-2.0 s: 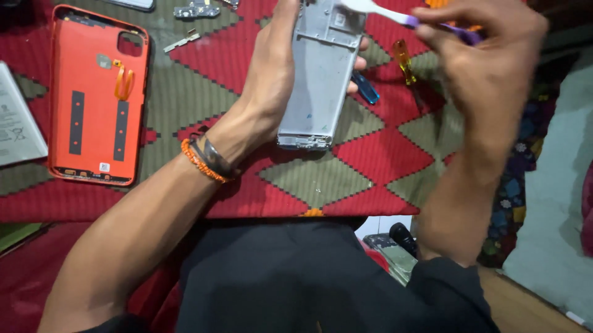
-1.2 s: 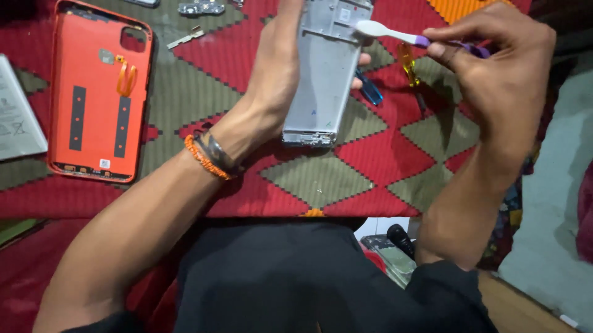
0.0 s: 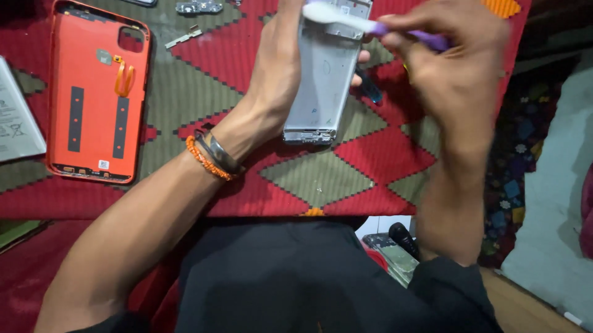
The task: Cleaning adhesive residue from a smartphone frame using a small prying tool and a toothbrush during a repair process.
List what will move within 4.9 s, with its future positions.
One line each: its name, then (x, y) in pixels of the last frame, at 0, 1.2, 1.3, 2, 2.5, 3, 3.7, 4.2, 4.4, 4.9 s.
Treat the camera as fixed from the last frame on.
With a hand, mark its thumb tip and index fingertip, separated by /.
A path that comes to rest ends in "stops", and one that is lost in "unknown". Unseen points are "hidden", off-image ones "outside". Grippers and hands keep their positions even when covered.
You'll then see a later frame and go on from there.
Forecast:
grey smartphone frame: (324, 63) (320, 61) (320, 64) (330, 58) (291, 81) (289, 99) (290, 89) (309, 77) stops
purple and white toothbrush: (376, 28) (404, 25) (398, 43) (432, 29) (452, 20) (443, 8) stops
yellow-handled screwdriver: (411, 71) (411, 71) (411, 71) (411, 71) (411, 71) (413, 59) (404, 59) (424, 18) (416, 23) (393, 38)
blue-handled screwdriver: (363, 79) (363, 79) (363, 79) (363, 79) (363, 79) (363, 79) (372, 59) (393, 16) stops
left hand: outside/(354, 27) outside/(354, 15) outside/(352, 20) outside/(351, 11) (290, 24)/outside (302, 66)/(288, 4) (301, 47)/outside (310, 32)/outside (312, 37)/outside (285, 34)/(296, 9)
right hand: (379, 31)/(388, 19) (411, 23)/(415, 21) (402, 44)/(411, 36) (482, 3)/outside (453, 17)/(480, 20) (412, 77)/(430, 60) (374, 62)/(392, 52) (386, 32)/(409, 12) outside (377, 24)/(377, 33)

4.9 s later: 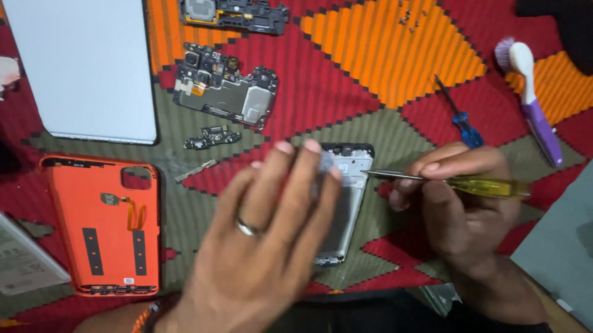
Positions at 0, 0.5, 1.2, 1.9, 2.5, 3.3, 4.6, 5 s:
yellow-handled screwdriver: (454, 183) (437, 180) (433, 173) (432, 172) (431, 170) (432, 167) (438, 171) (433, 170)
left hand: (316, 201)/(332, 168) (320, 218)/(334, 173) (321, 220)/(335, 173) (322, 215)/(338, 174) (329, 219)/(344, 174) (328, 221)/(348, 175) (339, 227)/(353, 178) (340, 222)/(351, 171)
right hand: (436, 182)/(434, 175) (418, 178)/(420, 167) (413, 161)/(411, 162) (414, 164)/(414, 163) (407, 160)/(382, 179) (411, 160)/(398, 159) (423, 162)/(406, 169) (413, 160)/(390, 172)

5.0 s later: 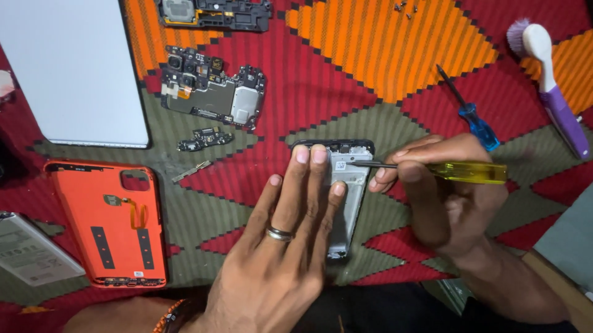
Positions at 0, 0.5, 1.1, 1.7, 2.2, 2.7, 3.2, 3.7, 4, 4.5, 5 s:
grey smartphone frame: (344, 202) (344, 202) (344, 202) (344, 202) (344, 202) (344, 202) (344, 202) (344, 202) (344, 202) (344, 194) (351, 212)
yellow-handled screwdriver: (431, 169) (441, 173) (429, 172) (437, 174) (430, 178) (434, 177) (439, 179) (443, 185) (488, 185) (477, 196) (545, 193)
small grey strip: hidden hidden hidden hidden hidden hidden hidden hidden (411, 165) (431, 164) (454, 161)
left hand: (328, 227)/(340, 173) (326, 232)/(344, 180) (329, 221)/(340, 170) (332, 219)/(342, 171) (334, 216)/(342, 168) (328, 218)/(342, 170) (323, 223)/(343, 169) (324, 223)/(340, 173) (337, 218)/(349, 192) (321, 160)/(363, 134) (379, 242)/(358, 160)
right hand: (406, 161)/(384, 172) (419, 162)/(386, 183) (404, 162)/(381, 177) (412, 161)/(380, 181) (403, 174)/(399, 164) (413, 171)/(401, 166) (417, 174)/(381, 181) (417, 178)/(403, 177) (482, 183)/(473, 172) (464, 192)/(457, 186) (530, 184)/(523, 172)

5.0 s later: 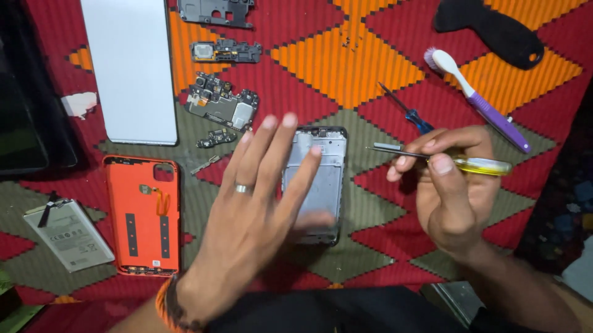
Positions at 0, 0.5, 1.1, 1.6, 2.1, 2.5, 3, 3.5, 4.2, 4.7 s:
grey smartphone frame: (317, 187) (316, 179) (318, 169) (325, 167) stops
yellow-handled screwdriver: (447, 161) (437, 159) (437, 158) (414, 142) (404, 155) (505, 138) (439, 155) (437, 137) stops
blue-handled screwdriver: (411, 116) (411, 116) (411, 116) (411, 116) (411, 116) (411, 116) (401, 122) (435, 159) (395, 162) (392, 165)
small grey strip: (387, 147) (381, 141) (384, 143) (361, 124) hidden hidden hidden hidden hidden hidden
left hand: (343, 215)/(315, 145) (295, 253)/(316, 233) (297, 255)/(322, 235) (299, 179)/(332, 151) (313, 221)/(319, 139) (307, 227)/(320, 141) (309, 236)/(315, 144) (306, 221)/(316, 142) (314, 226)/(323, 148) (322, 228)/(322, 151)
right hand: (436, 156)/(434, 150) (428, 150)/(424, 148) (428, 152)/(427, 147) (395, 133)/(400, 128) (378, 136)/(373, 153) (462, 126)/(457, 157) (391, 128)/(415, 119) (405, 175)/(430, 174) (376, 142)/(390, 148) (368, 142)/(362, 164)

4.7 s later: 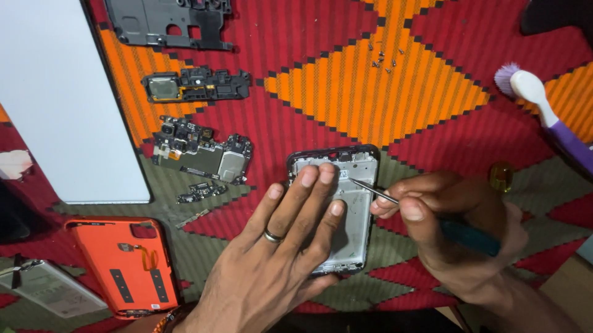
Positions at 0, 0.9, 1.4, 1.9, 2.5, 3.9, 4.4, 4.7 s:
left hand: (338, 279)/(341, 202) (341, 271)/(341, 201) (340, 272)/(340, 200) (347, 263)/(339, 198) (342, 262)/(339, 199) (339, 271)/(339, 199) stops
right hand: (403, 194)/(391, 212) (413, 198)/(416, 219) (385, 215)/(397, 204) (402, 217)/(424, 214) (406, 206)/(426, 215) (408, 203)/(403, 219) (410, 200)/(410, 218) (401, 205)/(398, 224)

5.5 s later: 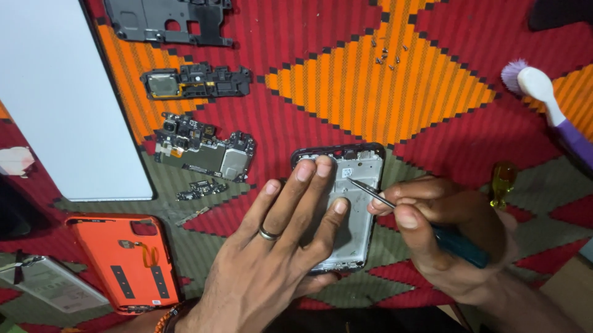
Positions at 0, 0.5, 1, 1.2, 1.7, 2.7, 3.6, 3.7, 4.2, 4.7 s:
blue-handled screwdriver: (424, 224) (427, 223) (427, 224) (426, 224) (425, 224) (424, 224) (445, 238) (437, 234) (434, 238) (416, 239)
left hand: (339, 273)/(342, 199) (343, 277)/(343, 201) (342, 273)/(341, 200) (336, 270)/(341, 199) (341, 277)/(342, 201) (343, 278)/(344, 198) (327, 246)/(341, 209) (326, 248)/(341, 212) (318, 254)/(345, 221) (346, 271)/(339, 199)
right hand: (404, 206)/(427, 213) (406, 198)/(396, 223) (405, 204)/(389, 218) (411, 204)/(422, 214) (404, 204)/(388, 222) (404, 198)/(384, 207) (419, 220)/(385, 222) (417, 211)/(434, 213) (413, 214)/(425, 219) (390, 225)/(408, 224)

